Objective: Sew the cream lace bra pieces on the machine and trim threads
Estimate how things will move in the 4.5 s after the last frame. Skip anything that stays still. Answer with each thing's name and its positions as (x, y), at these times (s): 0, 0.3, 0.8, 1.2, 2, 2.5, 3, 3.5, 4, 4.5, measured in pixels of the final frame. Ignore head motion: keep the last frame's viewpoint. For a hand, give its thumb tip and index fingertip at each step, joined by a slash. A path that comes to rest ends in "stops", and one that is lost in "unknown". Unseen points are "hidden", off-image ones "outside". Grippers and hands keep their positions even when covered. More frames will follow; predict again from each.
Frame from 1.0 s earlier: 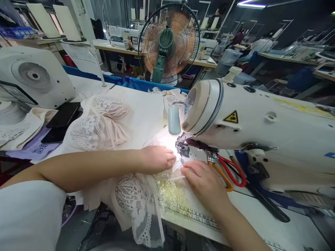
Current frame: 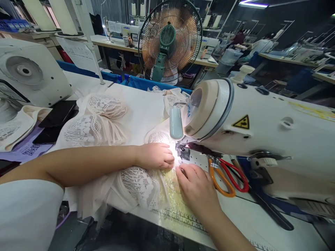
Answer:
cream lace bra piece: (147, 167) (148, 159) (151, 148) (153, 148) (155, 148) (158, 151) (159, 148) (159, 147) (159, 144) (159, 142)
left hand: (172, 167)/(170, 170) (169, 159)/(172, 163) (169, 147)/(171, 150) (168, 148)/(168, 149) (168, 151)/(168, 154) (171, 151)/(168, 151) unknown
right hand: (185, 177)/(176, 170) (181, 172)/(176, 164) (181, 172)/(175, 164) (183, 175)/(177, 168) (170, 178)/(171, 186) (177, 179)/(172, 168) (177, 179)/(173, 182) (180, 176)/(176, 171) (182, 174)/(180, 178) (180, 173)/(181, 182)

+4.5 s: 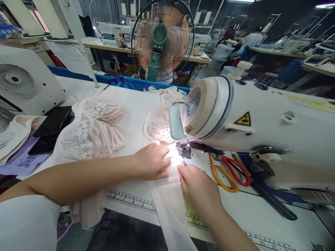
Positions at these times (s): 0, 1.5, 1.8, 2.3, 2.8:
cream lace bra piece: (160, 143) (163, 119) (161, 116) stops
left hand: (167, 176)/(166, 164) (167, 152)/(171, 139) (170, 154)/(170, 146) (168, 178)/(173, 165) (172, 182)/(167, 175)
right hand: (182, 173)/(185, 182) (187, 180)/(177, 162) (193, 187)/(178, 172) (196, 194)/(181, 187) (194, 185)/(177, 172)

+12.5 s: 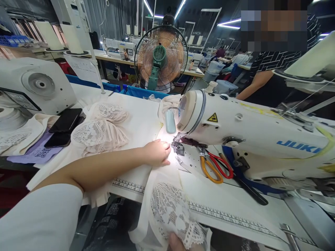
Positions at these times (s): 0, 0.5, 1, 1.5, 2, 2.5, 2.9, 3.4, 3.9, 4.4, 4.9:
cream lace bra piece: (165, 234) (164, 228) (159, 207) (155, 182) (153, 173) (155, 166) (148, 166) (144, 176) (147, 165) (150, 158) (152, 153)
left hand: (169, 164)/(169, 153) (169, 157)/(170, 148) (169, 151)/(166, 151) (176, 160)/(167, 161) (174, 165)/(169, 154) (173, 159)/(167, 149) (160, 171)/(169, 152) (165, 180)/(164, 172) (169, 164)/(169, 166) (169, 157)/(170, 161) (167, 153)/(168, 157)

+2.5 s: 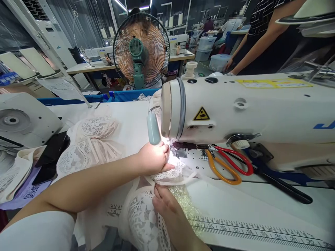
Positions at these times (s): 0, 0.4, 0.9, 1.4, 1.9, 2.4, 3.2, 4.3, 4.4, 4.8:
cream lace bra piece: (151, 183) (144, 185) (143, 197) (144, 182) (147, 172) (148, 165) (147, 159) (152, 159) (152, 159) (152, 157)
left hand: (173, 168)/(166, 155) (161, 186)/(167, 159) (168, 198)/(165, 186) (167, 177)/(169, 178) (167, 167)/(171, 170) (165, 162)/(167, 165) (161, 155)/(162, 157) (162, 164)/(163, 163) (162, 164)/(164, 162) (163, 161)/(167, 158)
right hand: (153, 193)/(147, 172) (168, 205)/(160, 188) (185, 176)/(180, 180) (181, 180)/(175, 179) (180, 182)/(172, 175) (179, 183)/(172, 173) (181, 188)/(175, 179) (177, 181)/(173, 171) stops

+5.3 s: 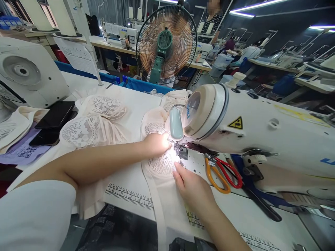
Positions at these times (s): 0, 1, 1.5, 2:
cream lace bra piece: (156, 145) (158, 129) (159, 122) (161, 120)
left hand: (170, 147)/(166, 150) (160, 156)/(166, 136) (160, 146)/(166, 131) (171, 150)/(170, 146)
right hand: (178, 173)/(174, 165) (185, 179)/(175, 156) (189, 185)/(176, 168) (192, 196)/(175, 182)

